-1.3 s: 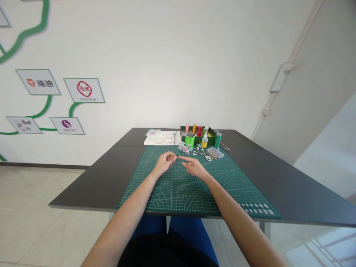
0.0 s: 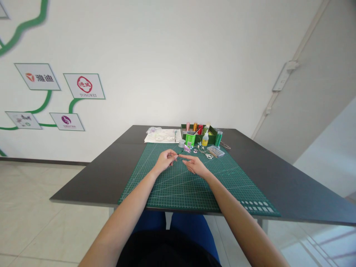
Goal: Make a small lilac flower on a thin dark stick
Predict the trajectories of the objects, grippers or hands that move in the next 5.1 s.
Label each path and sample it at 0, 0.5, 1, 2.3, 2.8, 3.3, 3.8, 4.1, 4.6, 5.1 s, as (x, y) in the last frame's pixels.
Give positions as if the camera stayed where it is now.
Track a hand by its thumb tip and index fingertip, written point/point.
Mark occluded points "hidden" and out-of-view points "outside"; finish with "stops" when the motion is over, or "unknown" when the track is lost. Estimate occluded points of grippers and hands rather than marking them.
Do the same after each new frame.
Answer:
lilac flower on a thin dark stick: (183, 151) (183, 153) (184, 152) (180, 150) (181, 155) (180, 160) (185, 168) (188, 174) (191, 173) (190, 164)
left hand: (179, 156)/(176, 156) (180, 158)/(176, 156) (179, 156)/(178, 158) (177, 155)/(175, 155) (174, 158)/(178, 156) (176, 162)/(180, 162) (180, 168)/(184, 169) (184, 175)/(186, 174) (185, 175)/(187, 174) (184, 167)/(185, 166)
right hand: (182, 161)/(177, 156) (182, 161)/(177, 156) (182, 161)/(178, 156) (182, 161)/(177, 156) (182, 161)/(177, 161) (184, 158)/(179, 159) (189, 156)/(184, 157) (190, 154)/(185, 154) (188, 154)/(185, 154) (187, 157)/(184, 158)

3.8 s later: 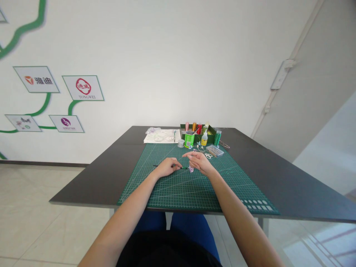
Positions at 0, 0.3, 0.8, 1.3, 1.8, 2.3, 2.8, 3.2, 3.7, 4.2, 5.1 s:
lilac flower on a thin dark stick: (185, 168) (188, 174) (190, 173) (189, 164) (184, 154) (179, 149) (178, 148) (178, 148) (176, 148) (175, 147) (181, 163)
left hand: (180, 168)/(183, 169) (183, 175)/(185, 174) (185, 175)/(186, 174) (184, 167)/(184, 166) (181, 159)/(179, 158) (175, 154)/(175, 153) (173, 153)/(174, 151) (175, 153)/(175, 151) (171, 153)/(173, 151) (169, 153)/(171, 151) (177, 164)/(178, 164)
right hand: (188, 156)/(183, 157) (189, 154)/(184, 155) (187, 154)/(184, 154) (186, 157)/(183, 158) (184, 161)/(181, 162) (183, 163)/(180, 165) (183, 163)/(180, 166) (186, 161)/(182, 163) (185, 161)/(183, 163) (185, 160)/(183, 162) (191, 156)/(188, 157)

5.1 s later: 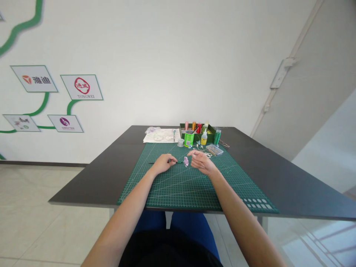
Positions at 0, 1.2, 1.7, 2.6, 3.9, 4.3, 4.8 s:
lilac flower on a thin dark stick: (181, 162) (188, 172) (187, 161) (177, 144) (171, 143) (168, 139) (174, 145)
left hand: (176, 163)/(178, 164) (182, 173)/(184, 172) (182, 164)/(182, 163) (173, 151)/(174, 147) (170, 149)/(170, 145) (166, 146)/(166, 142) (169, 153)/(170, 149)
right hand: (191, 155)/(188, 156) (190, 152)/(185, 150) (188, 156)/(184, 155) (183, 161)/(180, 163) (190, 152)/(191, 153) (192, 154)/(191, 154) (217, 158)/(214, 155)

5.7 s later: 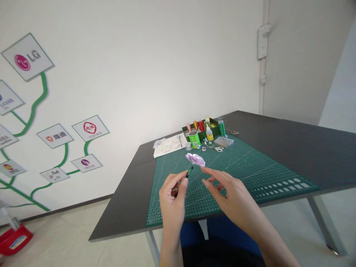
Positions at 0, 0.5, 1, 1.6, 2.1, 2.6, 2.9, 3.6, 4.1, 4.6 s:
lilac flower on a thin dark stick: (191, 168) (193, 171) (193, 175) (195, 177) (198, 180) (204, 187) (204, 189) (200, 188) (194, 182) (187, 177)
thin green thread: hidden hidden hidden (221, 174) (221, 188) (220, 185) (219, 184) (227, 193) (220, 206) (232, 181)
left hand: (187, 178)/(190, 173) (189, 181)/(192, 174) (188, 185)/(192, 178) (186, 188)/(191, 185) (188, 189)/(195, 185) (191, 195)/(200, 190) (191, 196)/(200, 194) (187, 196)/(194, 192) (184, 191)/(190, 184) (180, 188)/(185, 180)
right hand: (204, 180)/(199, 168) (194, 187)/(191, 170) (196, 188)/(189, 186) (197, 195)/(190, 194) (209, 218)/(198, 218) unknown

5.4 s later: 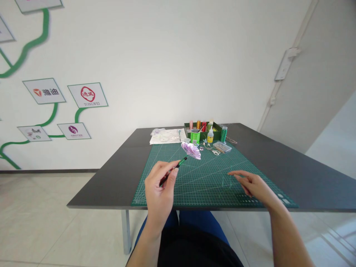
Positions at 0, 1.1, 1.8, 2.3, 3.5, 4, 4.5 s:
lilac flower on a thin dark stick: (184, 159) (181, 159) (186, 162) (188, 164) (197, 165) (201, 164) (201, 167)
thin green thread: (227, 181) (229, 172) (229, 172) (229, 173) (228, 175) (227, 176) hidden
left hand: (176, 169)/(181, 162) (174, 169)/(177, 160) (178, 171)/(183, 163) (180, 172)/(186, 165) (189, 172)/(194, 166) (194, 170)/(199, 166) (193, 173)/(198, 168)
right hand: (232, 175)/(227, 175) (261, 146)/(260, 152) unknown

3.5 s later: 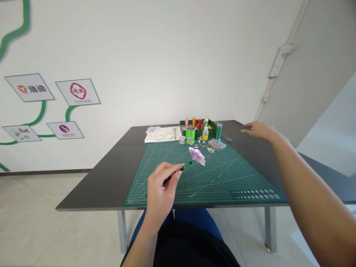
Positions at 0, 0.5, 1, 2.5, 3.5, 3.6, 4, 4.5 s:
lilac flower on a thin dark stick: (189, 164) (194, 162) (193, 166) (197, 174) (199, 175) (195, 171) (186, 165) (186, 166)
thin green thread: (222, 172) (221, 173) hidden (221, 188) (220, 195) (220, 196) (202, 200) (200, 210)
left hand: (181, 171)/(186, 165) (186, 169)/(192, 165) (184, 173)/(190, 167) (186, 177)/(195, 176) (187, 178)/(195, 178) (183, 176)/(190, 175) (176, 171)/(183, 167) (177, 171)/(183, 170)
right hand: (241, 129)/(244, 129) (230, 148)/(226, 144) (187, 181)/(181, 167) (209, 160)/(191, 162) (195, 161)/(188, 164) (195, 167)/(188, 170) (204, 193)/(194, 196) (219, 226)/(202, 223)

